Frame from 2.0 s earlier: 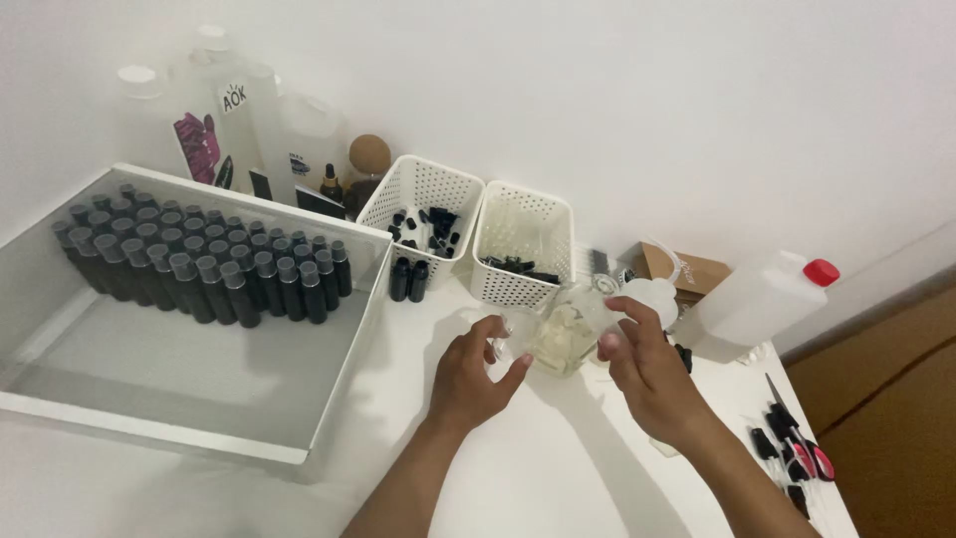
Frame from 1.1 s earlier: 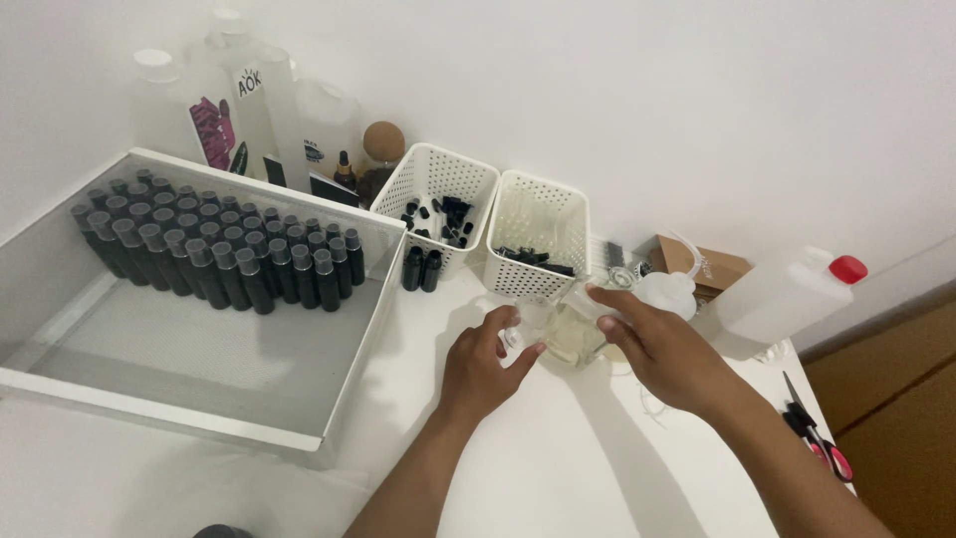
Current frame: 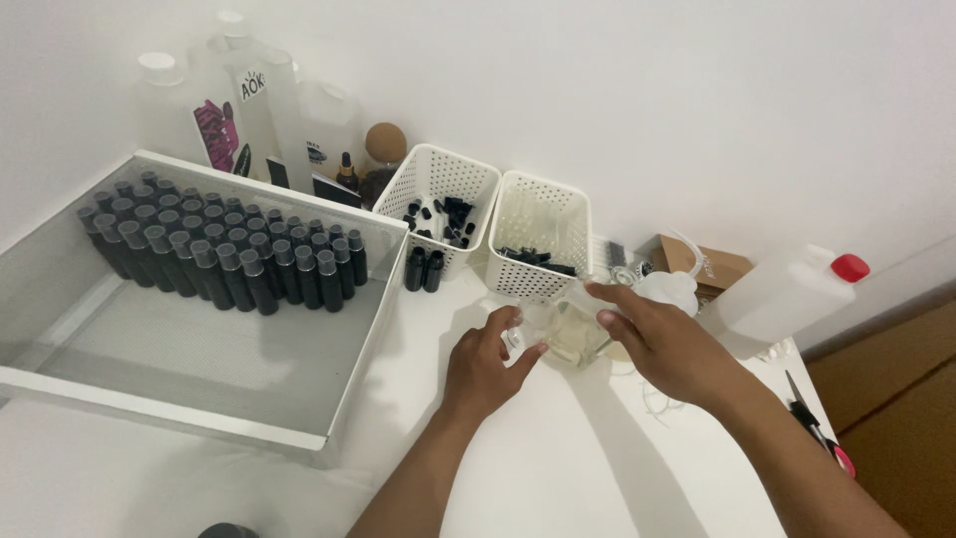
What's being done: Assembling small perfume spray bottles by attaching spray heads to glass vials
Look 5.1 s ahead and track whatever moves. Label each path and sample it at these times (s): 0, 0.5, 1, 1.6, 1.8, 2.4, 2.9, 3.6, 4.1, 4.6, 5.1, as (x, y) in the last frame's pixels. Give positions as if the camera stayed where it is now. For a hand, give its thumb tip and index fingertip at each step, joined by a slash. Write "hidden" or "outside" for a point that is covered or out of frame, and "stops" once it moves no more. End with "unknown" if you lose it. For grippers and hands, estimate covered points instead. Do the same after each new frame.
right hand: (603, 313)/(593, 290) (605, 310)/(593, 288) (608, 306)/(594, 284) (608, 306)/(593, 282) (609, 302)/(593, 279) (607, 305)/(594, 283) (607, 301)/(592, 280) (606, 300)/(593, 281) (606, 298)/(592, 283) (581, 316)/(570, 307) (584, 321)/(572, 310)

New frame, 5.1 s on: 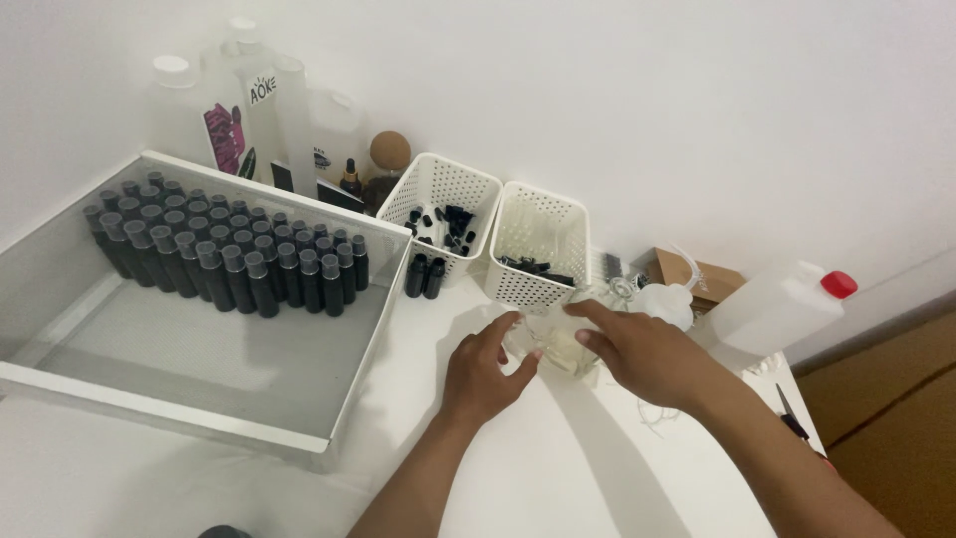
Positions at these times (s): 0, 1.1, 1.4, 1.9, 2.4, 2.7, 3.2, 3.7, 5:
clear glass bottle of pale liquid: (568, 344) (590, 337) stops
small clear measuring beaker: (523, 336) (483, 316) (506, 324) (563, 327) (628, 303) (650, 304) (618, 317) (579, 330) (621, 316)
black glass vial: (433, 278) (433, 278) (433, 278) (433, 278) (433, 278) (453, 299) (492, 340) (444, 338) (558, 277)
left hand: (536, 358)/(519, 316) (492, 328)/(464, 287) (514, 341)/(483, 290) (524, 362)/(516, 302) (450, 299)/(454, 303) (433, 290)/(427, 259) (476, 323)/(472, 322) (456, 343)/(441, 314) (556, 297)/(556, 263)
right hand: (585, 331)/(572, 320) (552, 290)/(581, 261) (520, 337)/(545, 299) (559, 342)/(574, 297) (622, 323)/(633, 281) (648, 324)/(656, 278) (618, 333)/(614, 286) (576, 354)/(579, 300) (614, 335)/(620, 293)

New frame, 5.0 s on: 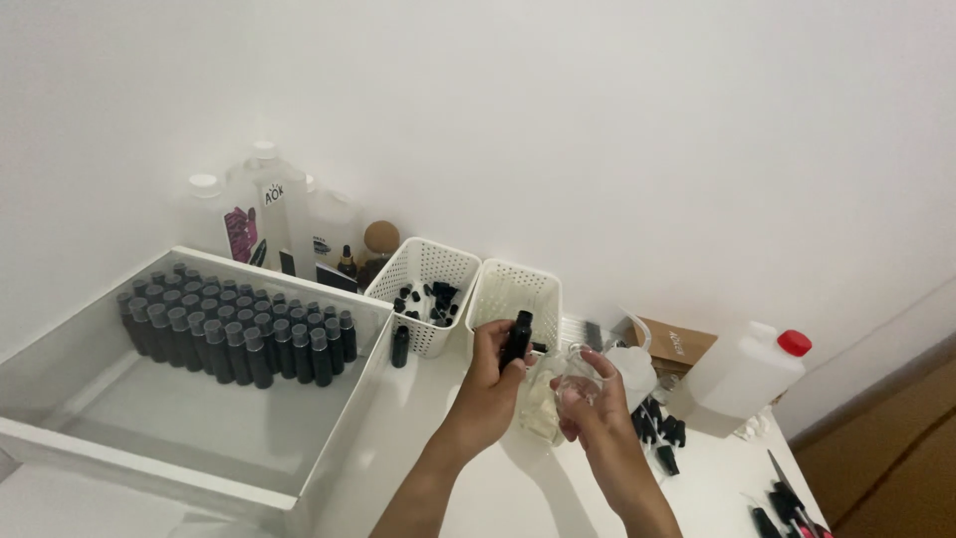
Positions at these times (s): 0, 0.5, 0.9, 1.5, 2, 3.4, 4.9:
small clear measuring beaker: (578, 377) (581, 385) (605, 322) (579, 301) (561, 303) (544, 293) (537, 296)
left hand: (517, 360)/(517, 328) (505, 343)/(513, 322) (516, 345)/(522, 330) (521, 342)/(522, 325) (521, 345)/(521, 327) (509, 339)/(513, 325) (506, 344)/(507, 327)
right hand: (571, 394)/(579, 355) (567, 398)/(585, 369) (595, 341)/(609, 300) (581, 328)/(581, 279) (577, 333)/(565, 282) (570, 323)/(547, 272) (552, 323)/(540, 275)

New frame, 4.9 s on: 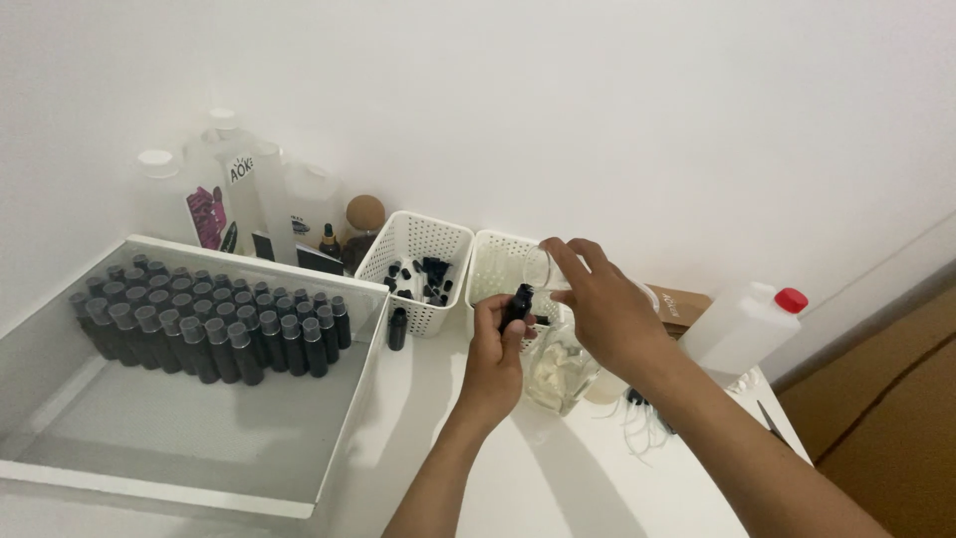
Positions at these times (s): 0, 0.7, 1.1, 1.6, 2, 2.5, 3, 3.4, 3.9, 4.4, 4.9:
small clear measuring beaker: (547, 269) (540, 270) (537, 270) (534, 269) (528, 269) (523, 271) (518, 271) (514, 275) (657, 353) (617, 447) (601, 449)
black glass vial: (515, 309) (512, 311) (511, 310) (508, 310) (503, 308) (500, 309) (495, 309) (495, 311) (448, 292) (443, 294) (434, 293)
left hand: (514, 321)/(514, 302) (512, 319)/(511, 304) (510, 321)/(510, 304) (508, 321)/(506, 302) (504, 323)/(503, 301) (500, 320)/(497, 302) (495, 318)/(491, 297) (495, 319)/(491, 297) (448, 309)/(439, 285) (460, 301)/(436, 287) (451, 302)/(424, 287)
right hand: (565, 297)/(549, 246) (558, 299)/(544, 250) (557, 294)/(542, 253) (550, 293)/(534, 254) (546, 291)/(528, 252) (545, 293)/(519, 251) (553, 293)/(514, 251) (569, 290)/(502, 250) (633, 366)/(663, 341) (605, 469)/(628, 445) (664, 472)/(688, 443)

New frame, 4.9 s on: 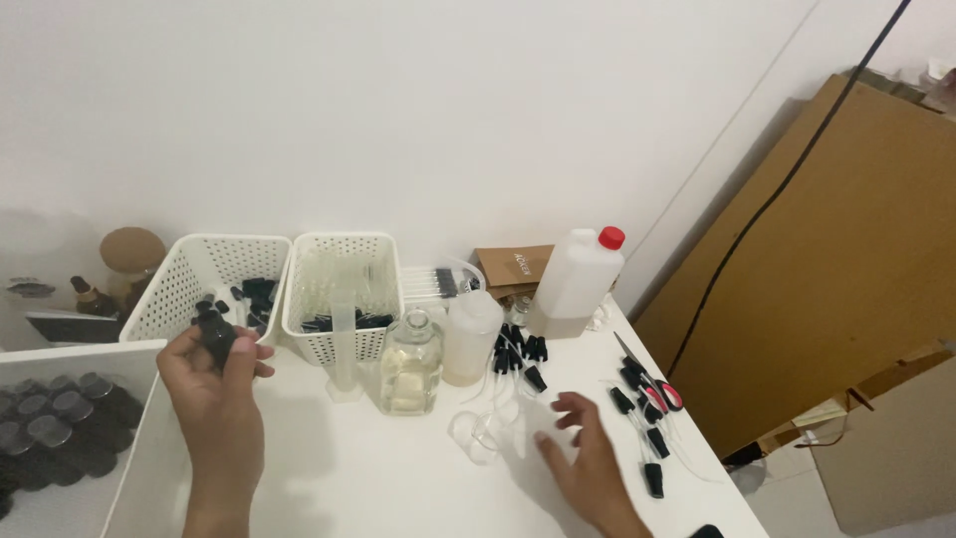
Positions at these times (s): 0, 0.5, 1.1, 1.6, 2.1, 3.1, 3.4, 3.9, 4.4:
black glass vial: (218, 336) (242, 331) (283, 338) (280, 333) (292, 344) (289, 344) (303, 354) (301, 342) (314, 358)
black spray head with dip tube: hidden hidden (584, 288) (427, 276) (348, 308) (311, 313) (332, 320) (307, 313) (322, 320)
left hand: (243, 341)/(205, 332) (253, 347)/(240, 323) (291, 342)/(287, 316) (287, 341)/(284, 313) (297, 356)/(303, 333) (299, 339)/(302, 323) (297, 343)/(324, 315) (280, 336)/(306, 339) (291, 335)/(333, 334)
right hand: (539, 436)/(557, 399) (612, 411)/(618, 400) (583, 292)/(584, 281) (418, 284)/(435, 270) (342, 323)/(338, 292) (315, 305)/(321, 316) (334, 330)/(327, 324) (313, 328)/(292, 308) (320, 340)/(295, 330)

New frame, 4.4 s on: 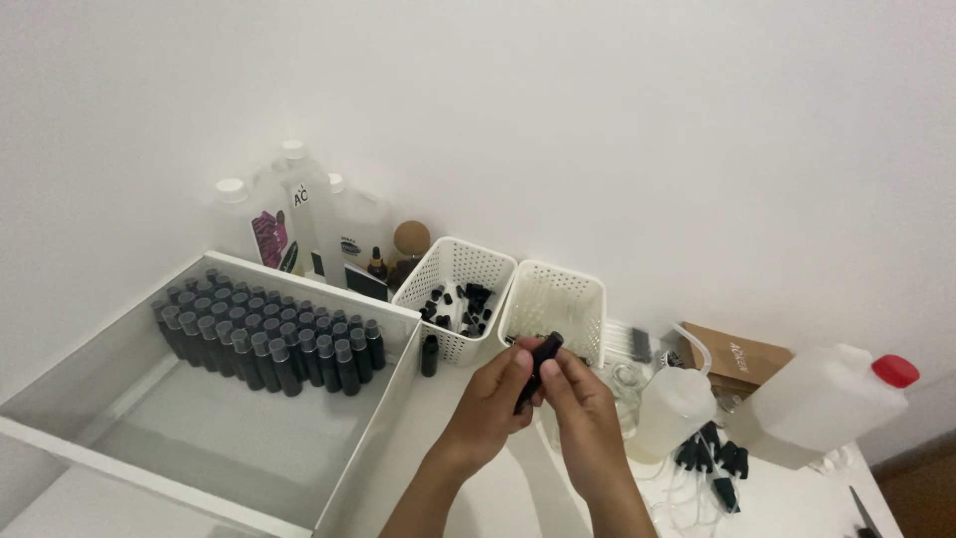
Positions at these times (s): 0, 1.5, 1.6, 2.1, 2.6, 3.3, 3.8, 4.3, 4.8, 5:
black glass vial: (533, 375) (552, 384) (557, 379) (502, 348) (608, 337) (632, 331) (624, 331) (599, 332) (583, 334) (591, 333)
black spray head with dip tube: (550, 345) (576, 358) (579, 356) (488, 318) (632, 288) (637, 280) (637, 276) (608, 278) (589, 277) (596, 277)
left hand: (525, 349)/(552, 360) (571, 392)/(563, 355) (560, 397)/(555, 369) (515, 346)/(514, 326) (599, 446)/(570, 382) (533, 401)/(519, 386) (469, 306)/(466, 303) (444, 331)/(443, 314) (453, 281)/(460, 279) (456, 282)/(477, 280)
right hand: (546, 363)/(523, 345) (567, 366)/(538, 370) (568, 361)/(541, 365) (533, 376)/(515, 345) (617, 357)/(619, 322) (635, 357)/(649, 325) (635, 353)/(617, 333) (612, 351)/(591, 338) (596, 352)/(573, 337) (604, 350)/(581, 337)

